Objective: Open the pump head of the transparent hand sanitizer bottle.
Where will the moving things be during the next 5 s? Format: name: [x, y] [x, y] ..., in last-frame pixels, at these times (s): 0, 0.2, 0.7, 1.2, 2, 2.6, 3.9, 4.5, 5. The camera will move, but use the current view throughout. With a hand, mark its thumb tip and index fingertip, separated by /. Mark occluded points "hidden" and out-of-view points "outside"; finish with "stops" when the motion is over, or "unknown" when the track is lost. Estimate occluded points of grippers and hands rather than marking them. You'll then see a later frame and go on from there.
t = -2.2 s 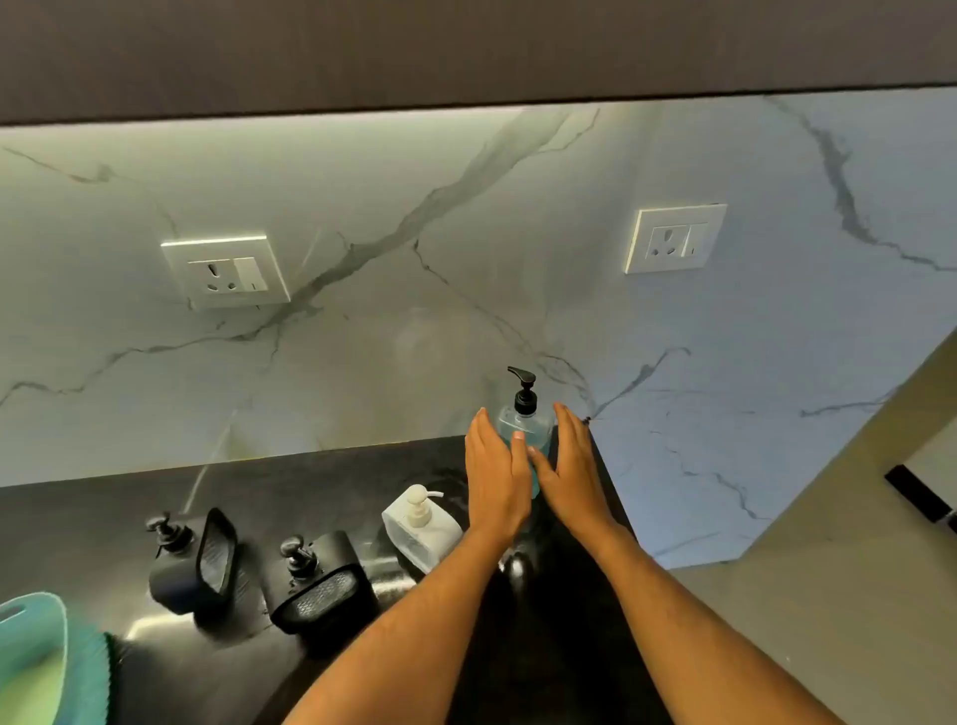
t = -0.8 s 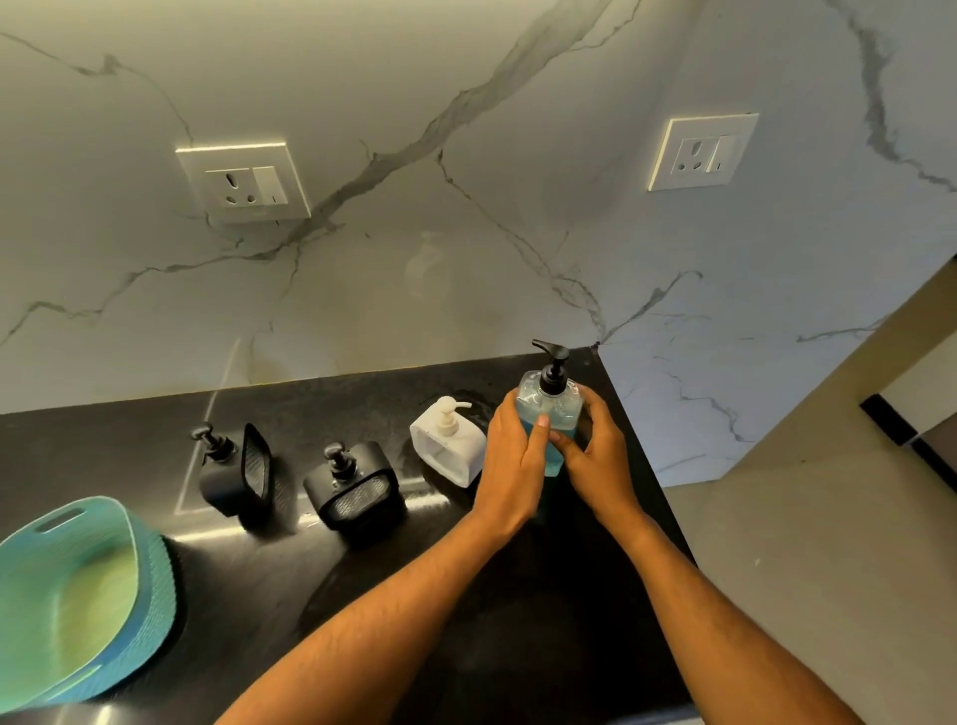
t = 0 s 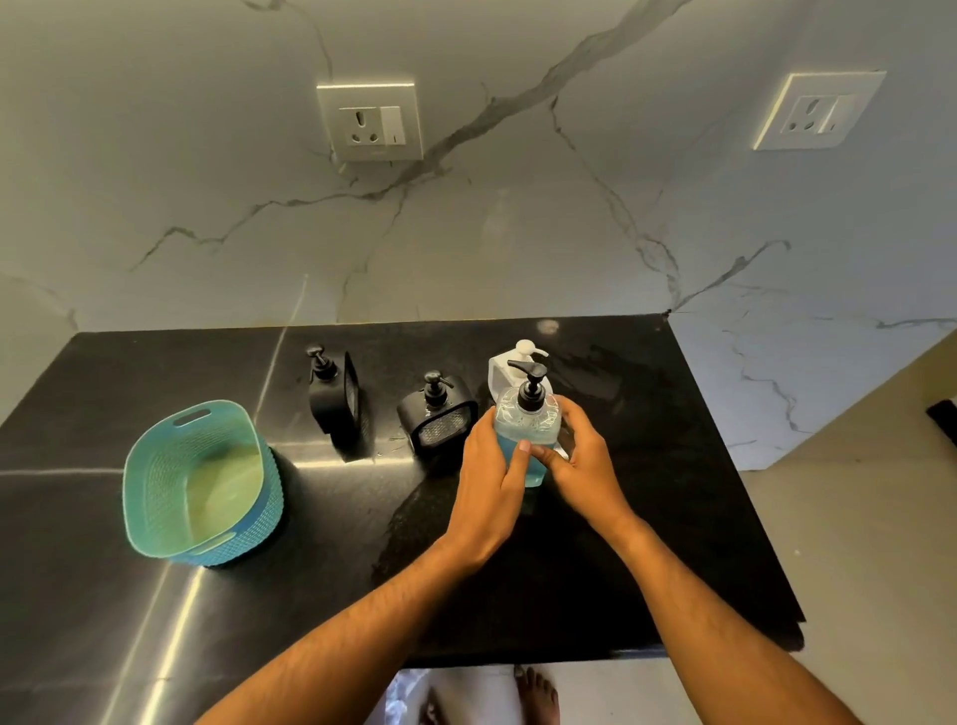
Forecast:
black pump head with tube: [531, 392] [528, 395] [528, 397] [527, 394] [528, 397] [536, 391] [528, 393] [533, 388] [550, 368]
left hand: [528, 439]/[508, 402] [524, 445]/[501, 409] [544, 447]/[509, 394] [544, 447]/[509, 390] [546, 443]/[514, 395] [545, 446]/[514, 397] [542, 446]/[515, 399] [548, 453]/[515, 397] [550, 450]/[517, 400]
right hand: [525, 444]/[541, 397] [527, 449]/[536, 398] [531, 450]/[535, 400] [503, 410]/[537, 384] [503, 413]/[526, 372] [512, 403]/[528, 372] [500, 411]/[524, 373] [516, 406]/[527, 370] [527, 388]/[539, 362]

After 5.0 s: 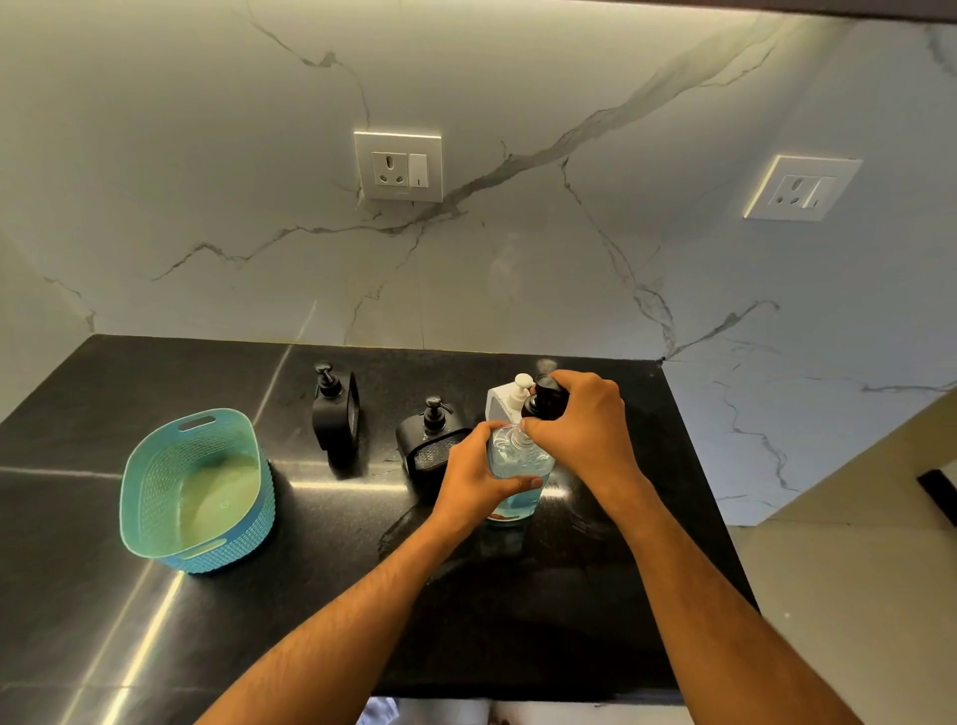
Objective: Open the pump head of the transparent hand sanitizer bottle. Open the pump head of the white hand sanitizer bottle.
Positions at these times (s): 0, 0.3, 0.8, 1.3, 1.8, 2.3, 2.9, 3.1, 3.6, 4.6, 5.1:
transparent sanitizer bottle: [516, 469] [540, 466] [595, 452] [603, 431] [604, 419] stops
black pump head with tube: [546, 401] [585, 395] [704, 364] [780, 353] [806, 336] [794, 375] [687, 488] [673, 505] [661, 509] stops
white sanitizer bottle: [504, 405] [504, 405] [504, 405] [504, 405] [504, 405] [504, 405] [504, 405] [504, 405] [504, 405] [504, 405] [520, 425]
left hand: [541, 481]/[512, 430] [566, 479]/[540, 428] [623, 459]/[597, 412] [631, 435]/[606, 395] [631, 421]/[607, 382] [627, 415]/[603, 376] [624, 422]/[602, 380] [624, 422]/[602, 380] [625, 423]/[603, 379] [621, 427]/[584, 372] [567, 441]/[531, 391]
right hand: [523, 418]/[536, 394] [557, 411]/[575, 391] [664, 361]/[699, 350] [742, 345]/[773, 342] [769, 328]/[799, 323] [773, 364]/[797, 370] [669, 485]/[691, 479] [653, 506]/[675, 497] [640, 511]/[665, 493] [647, 495]/[685, 480] [576, 468]/[610, 437]

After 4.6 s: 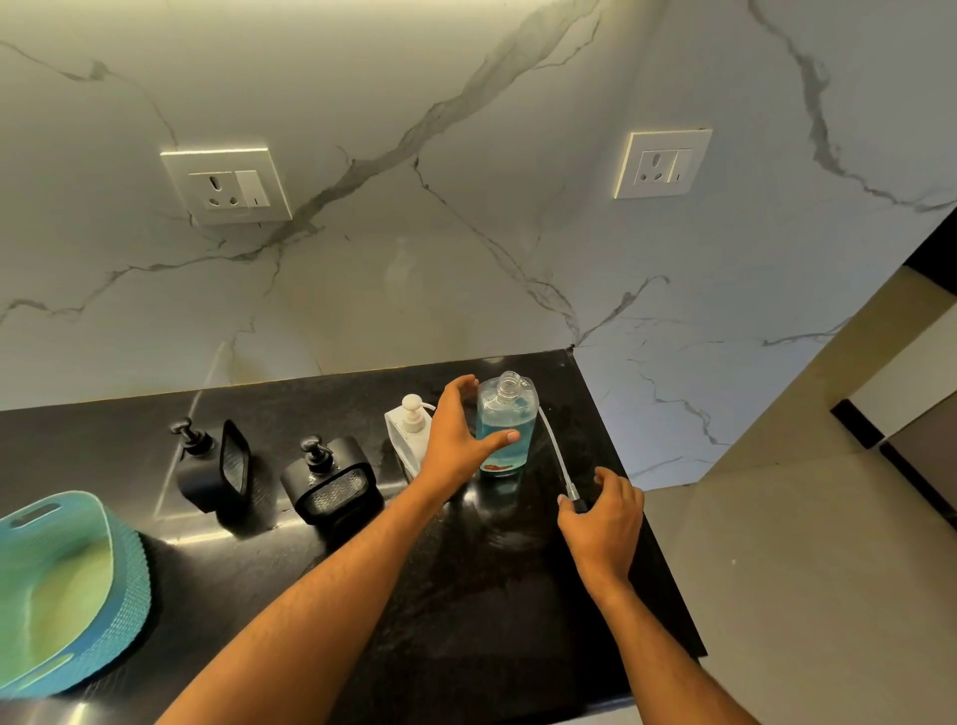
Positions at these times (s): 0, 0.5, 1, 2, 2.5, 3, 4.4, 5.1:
white sanitizer bottle: [410, 437] [424, 446] [427, 443] [438, 465] [430, 516] [425, 531] [411, 533] [415, 533]
white pump head with tube: [413, 411] [414, 406] [417, 411] [432, 432] [408, 488] [410, 510] [401, 515] [399, 514]
left hand: [517, 436]/[475, 382] [457, 464]/[414, 416] [433, 463]/[398, 421] [438, 488]/[395, 426] [418, 543]/[404, 485] [419, 556]/[406, 510] [411, 555]/[408, 519] [414, 563]/[409, 519]
right hand: [559, 497]/[594, 474] [475, 489]/[505, 450] [414, 479]/[440, 434] [432, 490]/[449, 446] [441, 536]/[431, 483] [390, 546]/[416, 500] [390, 543]/[393, 514] [382, 543]/[388, 515]

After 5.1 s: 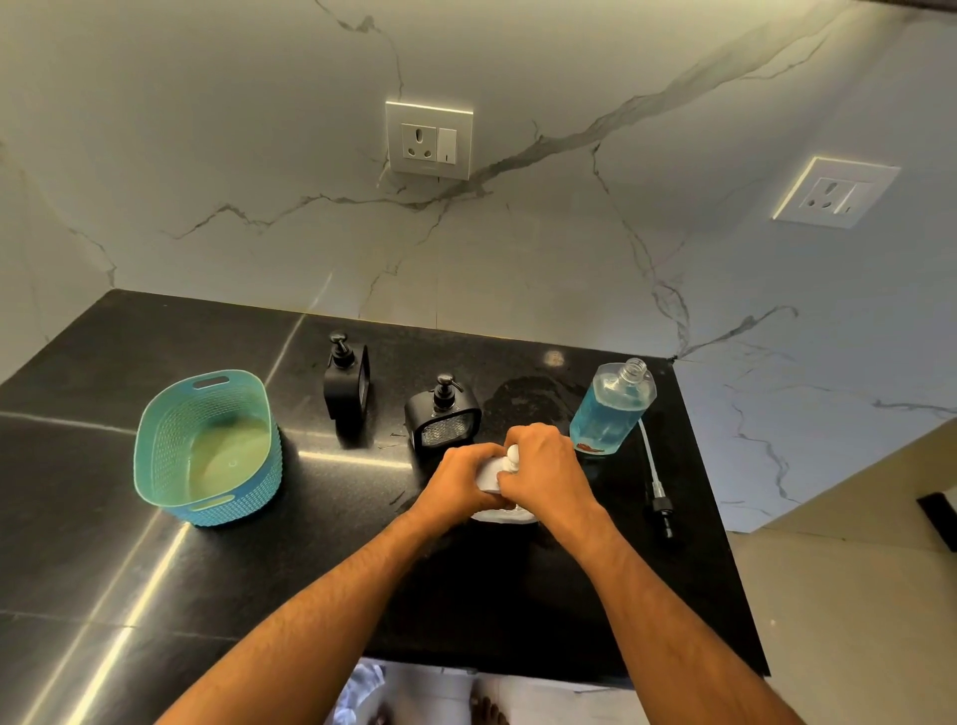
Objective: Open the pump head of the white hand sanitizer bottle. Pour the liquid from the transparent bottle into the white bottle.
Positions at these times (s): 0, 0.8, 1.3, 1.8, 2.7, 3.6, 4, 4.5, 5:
transparent sanitizer bottle: [612, 408] [612, 408] [612, 408] [612, 408] [612, 408] [625, 405] [624, 411] [631, 405] [611, 409]
white sanitizer bottle: [499, 487] [513, 490] [509, 480] [506, 472] [507, 460] [525, 404] [530, 399] [518, 398] [510, 400]
white pump head with tube: [511, 459] [569, 448] [602, 479] [580, 525] [578, 532] stops
left hand: [514, 505]/[516, 467] [509, 505]/[510, 463] [509, 498]/[501, 463] [522, 495]/[495, 468] [524, 485]/[497, 450] [545, 427]/[518, 394] [551, 422]/[519, 384] [542, 421]/[514, 385] [537, 427]/[489, 380]
right hand: [497, 478]/[505, 456] [559, 463]/[564, 438] [590, 486]/[609, 479] [568, 537]/[582, 519] [584, 487]/[612, 466] [599, 431]/[617, 394] [596, 428]/[618, 403] [598, 418]/[632, 401] [587, 424]/[628, 407]

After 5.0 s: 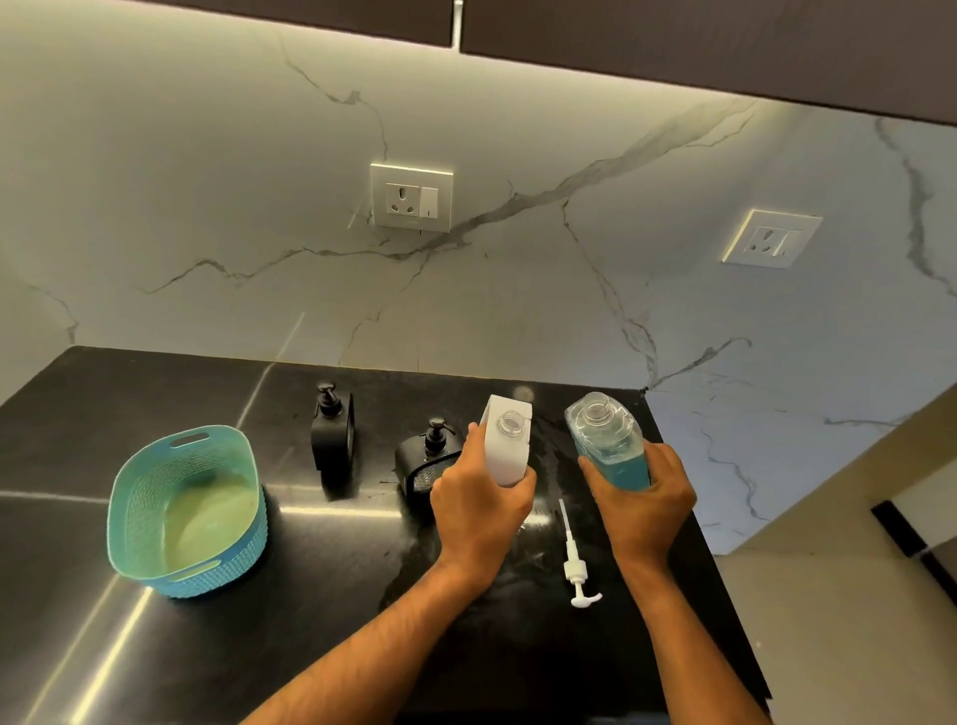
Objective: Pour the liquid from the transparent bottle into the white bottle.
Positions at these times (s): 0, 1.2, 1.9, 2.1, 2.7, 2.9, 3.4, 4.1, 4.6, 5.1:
transparent sanitizer bottle: [610, 444] [545, 467] [549, 463] [548, 460] [554, 453] [555, 450] [561, 449] [571, 451] stops
white sanitizer bottle: [507, 439] [478, 460] [478, 459] [477, 457] [476, 452] [476, 450] [479, 450] stops
left hand: [535, 465]/[484, 421] [515, 491]/[463, 430] stops
right hand: [581, 458]/[618, 439] [539, 486]/[576, 450] [553, 485]/[583, 443] [552, 481]/[583, 438] [557, 474]/[585, 430] [559, 472]/[586, 427] [564, 471]/[588, 426] [573, 476]/[595, 429] stops

